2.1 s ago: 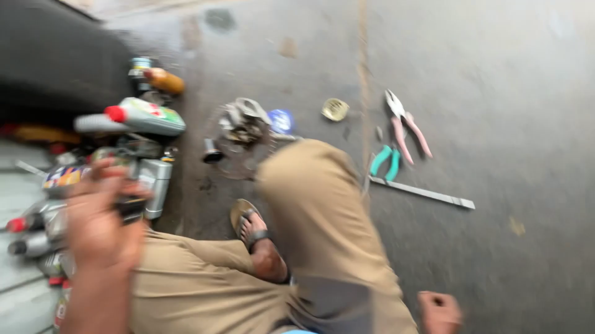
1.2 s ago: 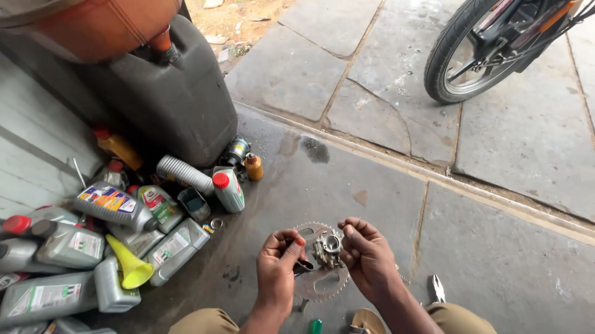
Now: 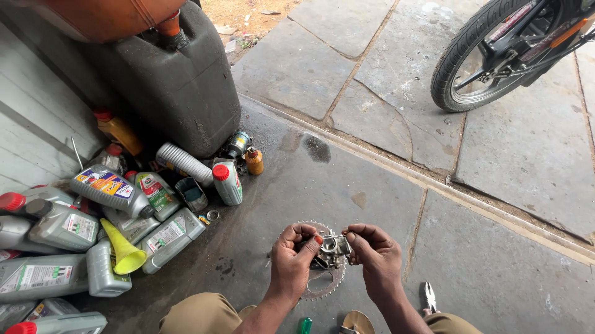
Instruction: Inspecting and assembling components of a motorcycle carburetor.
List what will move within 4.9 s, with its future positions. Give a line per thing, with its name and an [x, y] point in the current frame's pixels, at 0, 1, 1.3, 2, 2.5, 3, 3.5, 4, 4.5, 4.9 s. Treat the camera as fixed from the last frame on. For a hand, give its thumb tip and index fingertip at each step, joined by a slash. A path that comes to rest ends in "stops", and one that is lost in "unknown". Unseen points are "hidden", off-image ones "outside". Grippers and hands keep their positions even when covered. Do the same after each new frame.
black carburetor slide with rubber diaphragm: [311, 256] [314, 257] [314, 257] [318, 260] [319, 248] [334, 237] [343, 240] [344, 238] [351, 232] [349, 230]
left hand: [320, 237]/[317, 233] [320, 236]/[318, 232] [319, 235]/[318, 232] [323, 239]/[323, 234] [302, 248]/[312, 232] [318, 244]/[329, 232] [347, 257]/[335, 235] [346, 257]/[334, 240] [344, 257]/[335, 238] [341, 258]/[331, 238]
right hand: [353, 236]/[350, 229] [355, 236]/[352, 230] [354, 237]/[351, 230] [354, 238]/[350, 229] [360, 235]/[359, 229] [352, 236]/[350, 229] [357, 232]/[350, 231] [361, 227]/[349, 231] [368, 225]/[357, 227] [370, 224]/[361, 226]

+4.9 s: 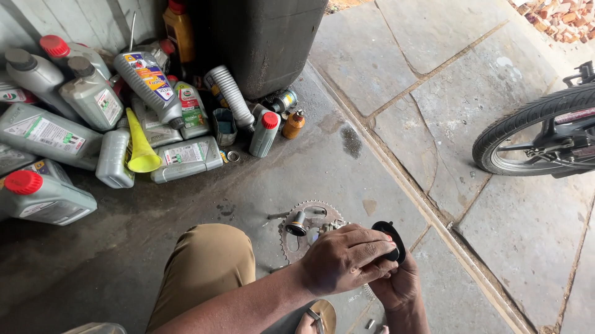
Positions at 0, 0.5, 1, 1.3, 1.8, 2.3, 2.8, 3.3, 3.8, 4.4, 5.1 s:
black carburetor slide with rubber diaphragm: [389, 243] [390, 245] [389, 245] [387, 244] [389, 245] [387, 245] [388, 245] [387, 243] [378, 237] [377, 236] [365, 234]
right hand: [397, 245]/[386, 243] [399, 246]/[385, 241] [400, 246]/[385, 239] [397, 247]/[383, 240] [400, 245]/[383, 238] [398, 247]/[382, 241] [402, 245]/[383, 240] [402, 247]/[389, 245] [392, 243]/[390, 240] [393, 241]/[389, 236] [384, 243]/[381, 236]

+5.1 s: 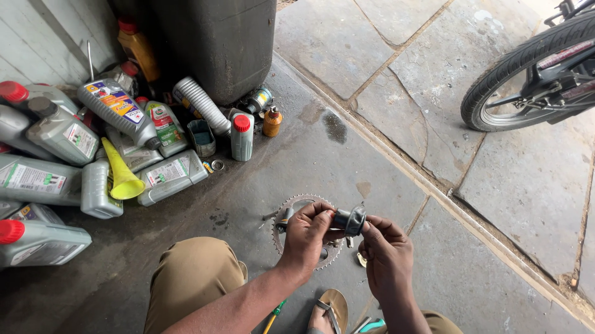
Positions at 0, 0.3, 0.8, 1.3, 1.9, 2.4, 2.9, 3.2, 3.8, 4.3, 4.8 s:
right hand: [370, 226]/[367, 219] [364, 230]/[365, 221] [366, 226]/[362, 219] [360, 229]/[359, 220] [369, 238]/[367, 225] [361, 239]/[361, 226] [365, 238]/[369, 226] [365, 238]/[368, 228] [365, 238]/[367, 226] [392, 223]/[385, 214] [394, 224]/[386, 216]

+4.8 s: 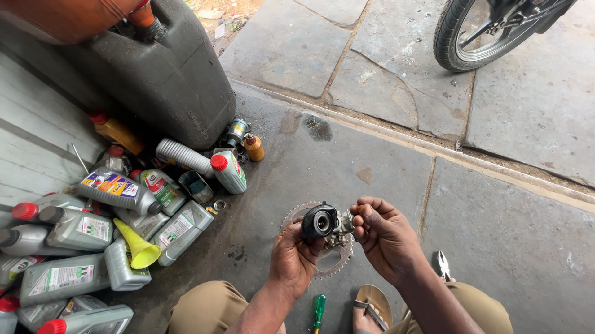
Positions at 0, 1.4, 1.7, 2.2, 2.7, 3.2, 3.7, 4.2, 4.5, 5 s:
left hand: [302, 221]/[310, 218] [303, 220]/[306, 216] [303, 221]/[308, 218] [303, 221]/[307, 217] [304, 221]/[308, 217] [302, 219]/[309, 217] [302, 216]/[309, 217] [299, 215]/[306, 215] [299, 215]/[306, 214] [290, 208]/[301, 208]
right hand: [369, 208]/[360, 202] [337, 233]/[342, 217] [339, 233]/[341, 216] [336, 235]/[336, 219] [337, 231]/[340, 218] [338, 232]/[340, 221] [333, 238]/[331, 228] [333, 242]/[328, 227] [333, 239]/[330, 226] [350, 227]/[346, 221]

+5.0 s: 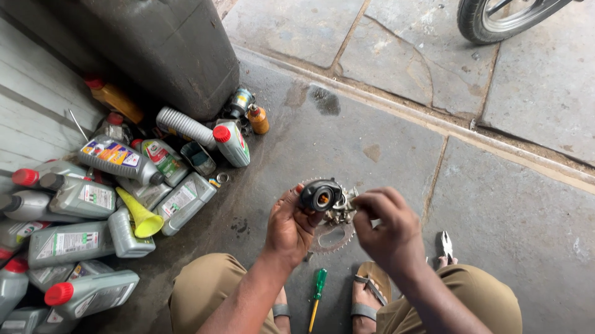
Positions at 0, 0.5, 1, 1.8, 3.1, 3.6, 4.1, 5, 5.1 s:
black carburetor slide with rubber diaphragm: [320, 196] [308, 192] [304, 193] [308, 197] [307, 215] [314, 229] [317, 261] [354, 329] [357, 329]
green-handled screwdriver with yellow shaft: [317, 298] [317, 298] [317, 298] [317, 298] [317, 298] [330, 274] [360, 305] outside outside
left hand: [296, 187]/[308, 187] [282, 183]/[292, 185] [279, 185]/[295, 178] [283, 189]/[292, 183] [282, 207]/[296, 202] [289, 227]/[297, 218] [286, 254]/[306, 241] [327, 315]/[346, 310] [329, 314]/[349, 309]
right hand: [359, 209]/[355, 202] [342, 258]/[332, 248] [335, 275]/[333, 272] [336, 273]/[332, 271] [433, 264]/[428, 275] [482, 235]/[465, 244] [510, 224]/[491, 234] outside outside

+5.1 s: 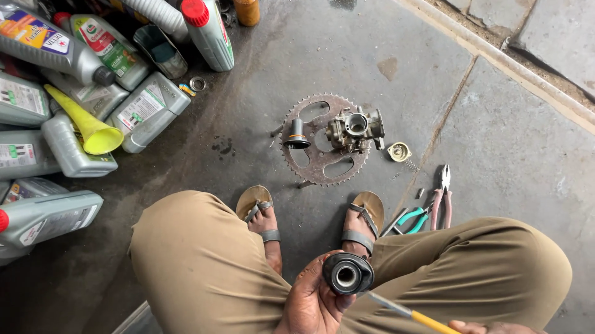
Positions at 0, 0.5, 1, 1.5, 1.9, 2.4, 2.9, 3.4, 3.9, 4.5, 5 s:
black carburetor slide with rubber diaphragm: [347, 274] [344, 262] [323, 119] [334, 138] [336, 138] stops
green-handled screwdriver with yellow shaft: [437, 325] [479, 328] [532, 86] [446, 165] [424, 171] [410, 175] [403, 177] [392, 180] [395, 179] [396, 182] [396, 185]
left hand: [318, 259]/[339, 253] [317, 250]/[334, 250] [303, 108]/[322, 111] [315, 129]/[326, 129] [318, 128]/[330, 129] [319, 127]/[331, 127] [318, 128]/[332, 127] [322, 125]/[337, 126] stops
right hand: [552, 305]/[528, 301] [450, 320]/[478, 302] [498, 88]/[540, 52] [431, 147]/[459, 125] [413, 150]/[440, 129] [397, 150]/[425, 129] [390, 155]/[414, 132] [386, 158]/[407, 135] [388, 156]/[410, 135] [393, 156]/[418, 135] [394, 159]/[415, 139]

